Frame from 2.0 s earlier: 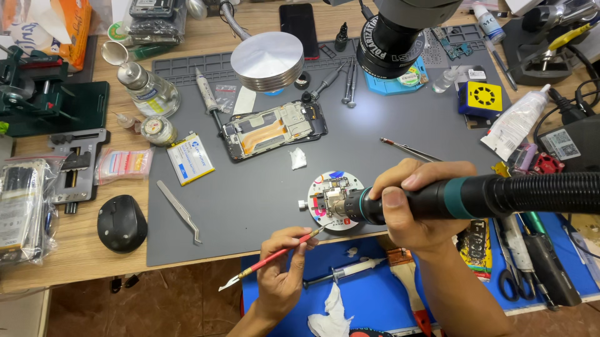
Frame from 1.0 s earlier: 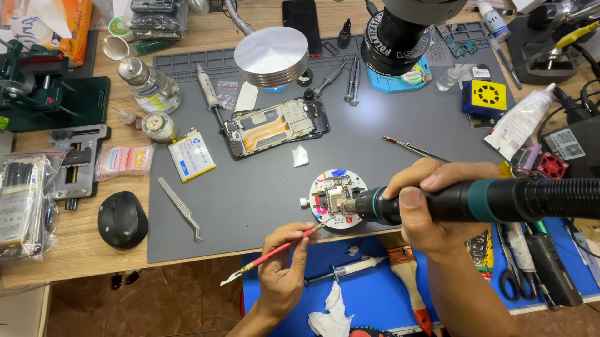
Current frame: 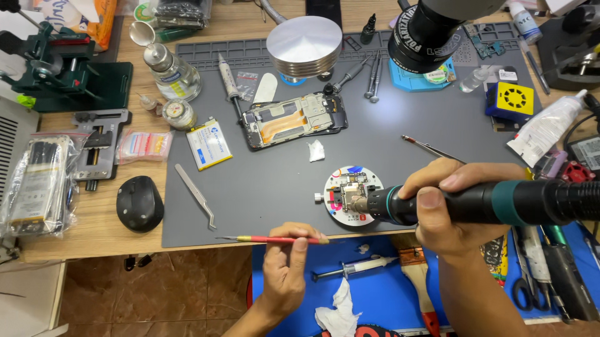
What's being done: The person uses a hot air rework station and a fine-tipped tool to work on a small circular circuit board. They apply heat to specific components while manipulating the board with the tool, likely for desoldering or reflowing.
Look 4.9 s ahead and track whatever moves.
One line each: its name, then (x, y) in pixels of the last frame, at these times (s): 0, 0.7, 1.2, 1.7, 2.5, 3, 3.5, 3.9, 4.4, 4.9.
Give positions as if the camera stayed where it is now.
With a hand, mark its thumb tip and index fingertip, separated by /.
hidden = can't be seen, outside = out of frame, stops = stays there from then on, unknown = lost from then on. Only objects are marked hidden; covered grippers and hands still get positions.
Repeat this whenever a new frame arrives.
black and teal hot air gun: (486, 203) (463, 193) (463, 200) (472, 208) (486, 216) stops
red double-ended blade tool: (277, 240) (289, 261) (280, 269) (253, 254) (290, 250) (294, 257) (291, 255) (292, 255) stops
left hand: (300, 240)/(306, 234) (293, 267)/(305, 263) (295, 279)/(294, 266) (266, 253)/(281, 249) (324, 238)/(322, 225) (323, 239)/(328, 238) (321, 236)/(327, 234) (321, 236)/(328, 235) (324, 238)/(330, 239) (324, 238)/(331, 241)
right hand: (427, 188)/(458, 181) (411, 179)/(443, 172) (408, 188)/(438, 179) (420, 193)/(447, 187) (436, 199)/(464, 192) stops

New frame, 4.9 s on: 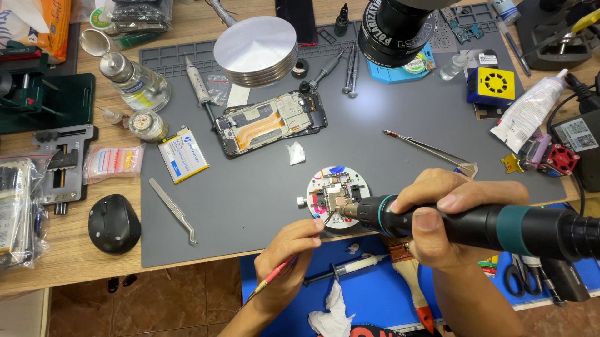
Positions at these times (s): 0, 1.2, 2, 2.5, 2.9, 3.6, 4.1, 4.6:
black and teal hot air gun: (481, 226) (479, 230) (491, 232) (490, 234) (481, 233) (485, 230) stops
red double-ended blade tool: (283, 266) (276, 261) (288, 266) (283, 262) (291, 265) (293, 263) (300, 266) (302, 267)
left hand: (313, 242)/(320, 245) (308, 239)/(311, 237) (323, 245)/(321, 240) (319, 243)/(316, 235) (320, 244)/(318, 237) (323, 242)/(319, 234) (325, 242)/(320, 237) (324, 244)/(320, 240)

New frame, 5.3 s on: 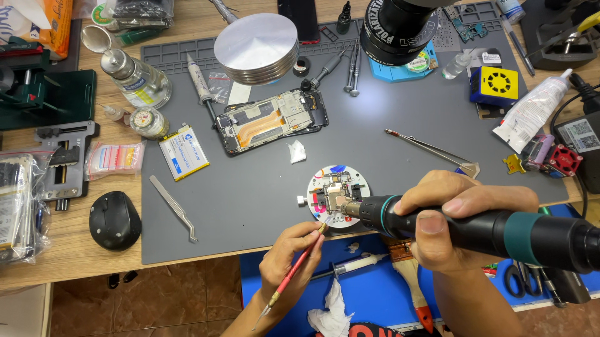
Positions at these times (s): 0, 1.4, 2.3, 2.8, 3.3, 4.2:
black and teal hot air gun: (487, 231) (481, 234) (475, 232) (469, 231) (454, 210) (464, 223)
red double-ended blade tool: (295, 268) (289, 263) (287, 264) stops
right hand: (430, 208)/(463, 202) (424, 212)/(458, 203) (420, 212)/(452, 203) (411, 210)/(446, 202) (396, 189)/(430, 183) (409, 205)/(442, 196)

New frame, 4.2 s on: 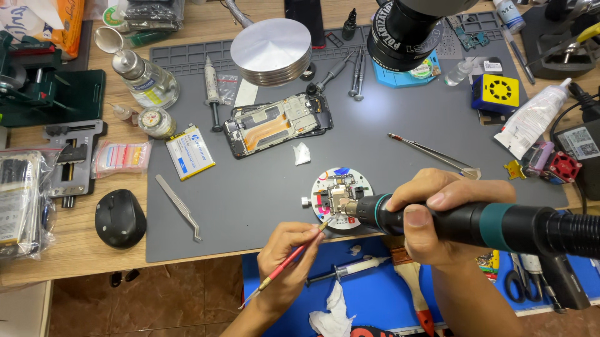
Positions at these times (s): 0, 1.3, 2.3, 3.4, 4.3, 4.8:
black and teal hot air gun: (470, 223) (481, 231) (489, 233) stops
red double-ended blade tool: (289, 260) (289, 261) (295, 262) (298, 266) stops
right hand: (415, 204)/(448, 197) (426, 211)/(457, 203) (435, 211)/(466, 205) stops

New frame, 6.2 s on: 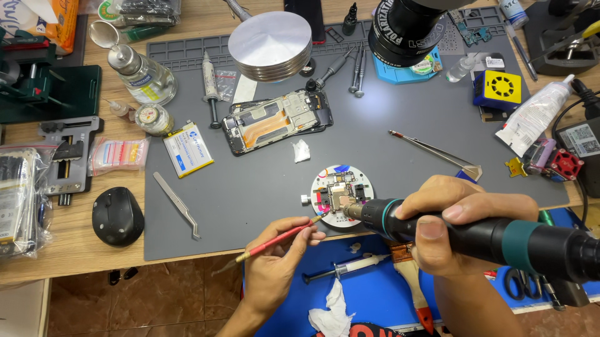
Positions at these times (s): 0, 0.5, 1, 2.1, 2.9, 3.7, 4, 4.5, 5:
black and teal hot air gun: (485, 237) (483, 237) (482, 236) (481, 238) (487, 238) (496, 237) (497, 240) (494, 240) (491, 240)
red double-ended blade tool: (277, 241) (278, 244) (280, 248) (280, 252) (285, 255) (297, 266) stops
left hand: (307, 232)/(309, 222) (310, 231)/(311, 222) (314, 234)/(314, 223) (313, 235)/(313, 226) (317, 237)/(316, 228) (323, 244)/(325, 236) stops

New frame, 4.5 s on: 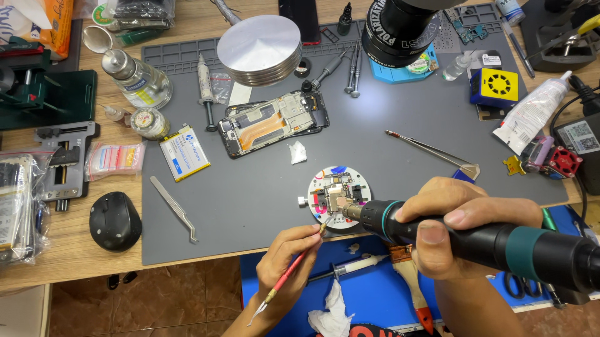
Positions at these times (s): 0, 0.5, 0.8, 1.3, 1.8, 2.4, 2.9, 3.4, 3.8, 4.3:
black and teal hot air gun: (488, 242) (486, 242) (485, 243) (481, 241) (476, 241) (480, 240) (482, 241) (481, 241) stops

